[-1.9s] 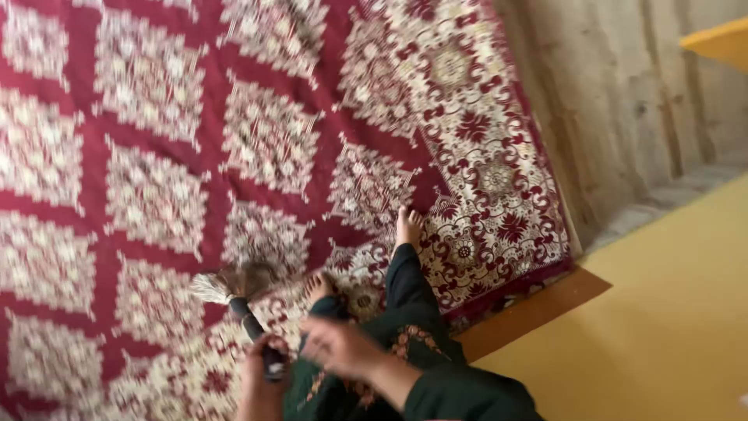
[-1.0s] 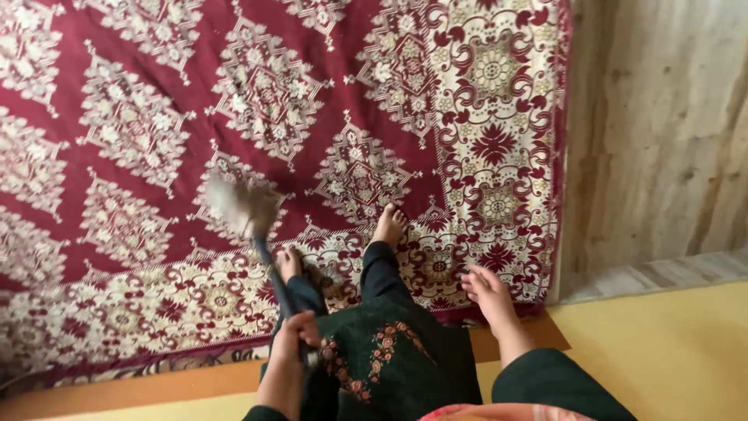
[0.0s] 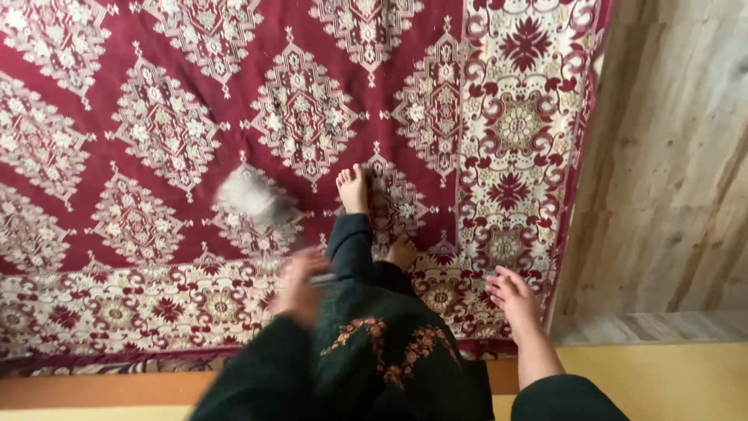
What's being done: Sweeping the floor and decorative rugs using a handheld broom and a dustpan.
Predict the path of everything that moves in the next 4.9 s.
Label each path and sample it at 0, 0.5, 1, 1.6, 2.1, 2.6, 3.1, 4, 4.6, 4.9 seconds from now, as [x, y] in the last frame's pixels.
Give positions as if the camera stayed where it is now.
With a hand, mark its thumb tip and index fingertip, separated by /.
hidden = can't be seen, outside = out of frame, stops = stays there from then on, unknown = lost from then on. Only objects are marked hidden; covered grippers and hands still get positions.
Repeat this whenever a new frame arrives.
straw broom with black handle: [278, 225] [255, 135] [450, 83] [232, 89] outside outside [171, 100] outside outside outside
left hand: [315, 262]/[317, 250] [283, 254]/[274, 251] [431, 171]/[427, 180] [284, 120]/[291, 131] [312, 144]/[305, 136] [470, 79]/[462, 91] [245, 125]/[238, 138] outside/[142, 5] outside outside
right hand: [503, 276]/[497, 266] [490, 218]/[485, 208] [485, 205]/[481, 198] [492, 156]/[488, 151] [523, 108]/[515, 105] [520, 117]/[515, 118] [526, 59]/[519, 60] outside outside outside

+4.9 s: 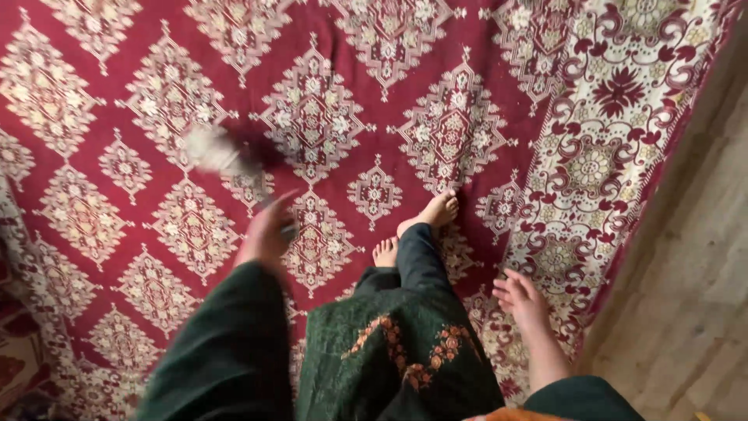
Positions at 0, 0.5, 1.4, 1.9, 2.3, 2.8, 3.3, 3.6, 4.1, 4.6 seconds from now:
straw broom with black handle: [248, 181] [403, 112] [345, 190] [531, 130] [381, 242] [358, 101] [572, 86] [297, 35] [419, 32] [184, 65]
left hand: [297, 231]/[303, 197] [401, 251]/[395, 250] [394, 293]/[387, 297] [424, 259]/[418, 238] [409, 274]/[400, 283] [366, 236]/[365, 236] [491, 188]/[479, 189] [301, 171]/[298, 169] [410, 99]/[407, 79] [243, 139]/[232, 154]
right hand: [512, 280]/[508, 270] [536, 258]/[525, 255] [534, 248]/[520, 247] [538, 255]/[520, 253] [543, 248]/[528, 245] [554, 249]/[540, 249] [532, 203]/[520, 211] [536, 164]/[524, 167] [518, 173]/[511, 180] [520, 143]/[507, 152]

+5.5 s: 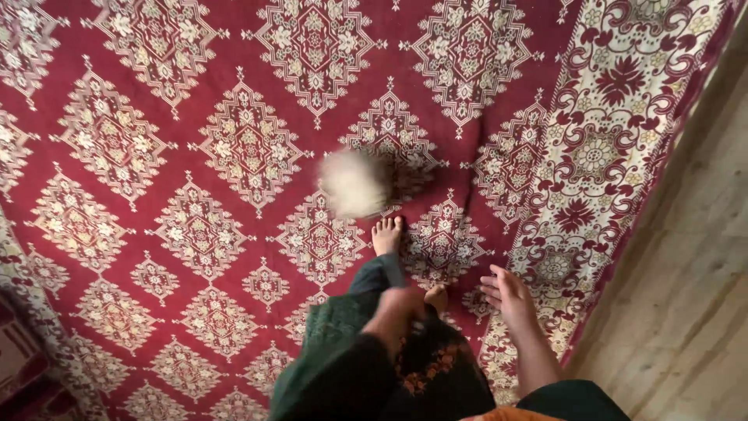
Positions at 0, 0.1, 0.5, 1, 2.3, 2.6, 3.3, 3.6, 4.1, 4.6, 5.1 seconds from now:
straw broom with black handle: [374, 222] [466, 201] [242, 165] [354, 98] [214, 139] [482, 122] [438, 114] [518, 32] [317, 15] outside outside
left hand: [414, 308]/[413, 305] [448, 305]/[442, 305] [287, 257]/[284, 260] [369, 217]/[360, 206] [310, 205]/[304, 211] [474, 222]/[470, 226] [437, 234]/[430, 230] [418, 186]/[420, 183] [324, 120]/[327, 128] [187, 129]/[185, 131] outside
right hand: [504, 272]/[493, 267] [507, 272]/[496, 269] [514, 239]/[505, 235] [524, 191]/[514, 192] [512, 185]/[501, 187] [517, 210]/[507, 209] [535, 177]/[521, 178] [520, 183]/[515, 188] [377, 86]/[384, 106] [318, 97]/[339, 83] outside/[471, 10]

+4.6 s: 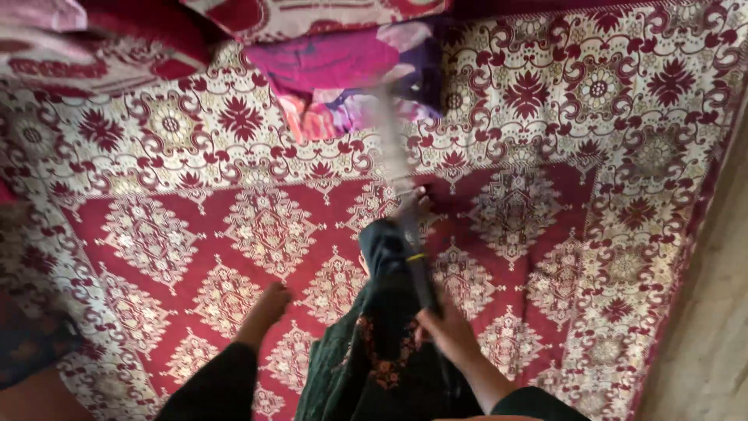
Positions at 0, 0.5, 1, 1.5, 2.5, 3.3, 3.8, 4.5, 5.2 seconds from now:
straw broom with black handle: [404, 201] [565, 154] [404, 182] [488, 208] [457, 205] [362, 112] [420, 72] [453, 151] [484, 188]
pink and purple floral pillow: [345, 80] [345, 80] [345, 80] [340, 112] [330, 65] [237, 261] [201, 301] [230, 261] [212, 231]
red cushion with cream pattern: [321, 14] [321, 14] [321, 14] [321, 14] outside [214, 179] [167, 238] [217, 189] [200, 161]
left hand: [294, 294]/[291, 295] [309, 210]/[304, 203] [310, 105]/[301, 84] [318, 111]/[321, 89] [317, 42]/[331, 16] [173, 296]/[166, 268] [159, 352]/[141, 331] [187, 301]/[175, 281] [168, 266]/[157, 243]
right hand: [428, 308]/[434, 283] [529, 217]/[524, 214] [432, 268]/[433, 268] [464, 273]/[460, 267] [433, 270]/[431, 264] [366, 202]/[364, 186] [431, 123]/[427, 130] [461, 198]/[453, 202] [483, 245]/[476, 237]

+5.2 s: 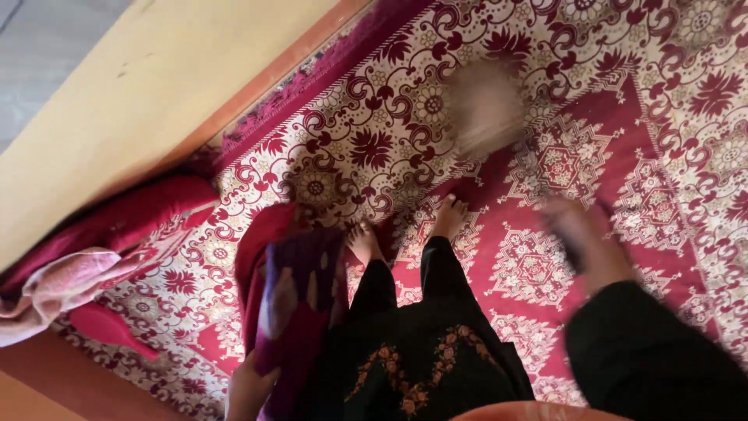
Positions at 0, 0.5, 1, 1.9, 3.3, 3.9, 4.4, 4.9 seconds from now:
straw broom with black handle: [517, 158] [468, 224] [506, 119] [540, 13] outside outside outside outside
pink and purple floral pillow: [298, 310] [316, 249] [329, 216] [323, 199] [330, 159] stops
red cushion with cream pattern: [259, 263] [278, 196] [310, 165] [271, 158] [298, 103] stops
left hand: [277, 367]/[261, 351] [265, 297]/[258, 273] [280, 248]/[275, 231] [255, 227]/[259, 209] [349, 160]/[341, 161] [593, 132]/[575, 129] [651, 4]/[633, 2] outside
right hand: [544, 217]/[533, 210] [531, 265]/[524, 260] [539, 192]/[532, 197] [567, 68]/[558, 77] outside outside outside outside

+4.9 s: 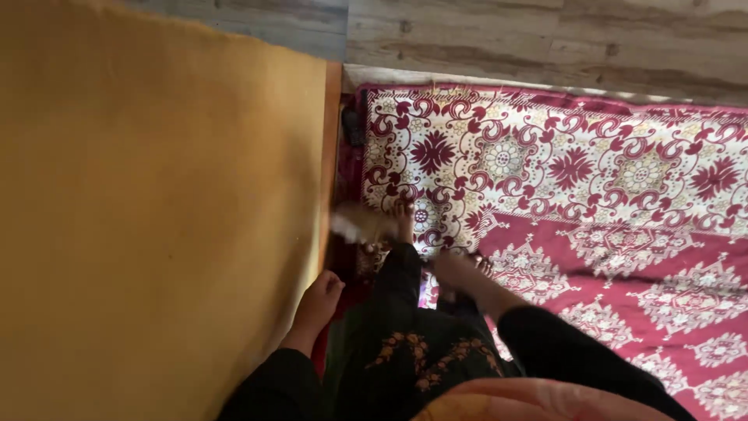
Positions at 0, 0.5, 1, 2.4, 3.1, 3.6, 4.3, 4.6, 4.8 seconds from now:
straw broom with black handle: [397, 242] [396, 160] [699, 100] [706, 330] [686, 297] outside outside outside outside
left hand: [343, 284]/[339, 286] [359, 271]/[356, 272] [407, 244]/[404, 244] [624, 148]/[614, 148] [656, 86]/[645, 87] [670, 66]/[654, 69] [680, 76]/[668, 79] outside outside
right hand: [431, 271]/[439, 270] [448, 210]/[442, 206] [646, 223]/[623, 216] [689, 325]/[686, 328] [664, 294]/[658, 297] [734, 167]/[713, 166] outside [737, 337]/[732, 335] [745, 282]/[747, 281]

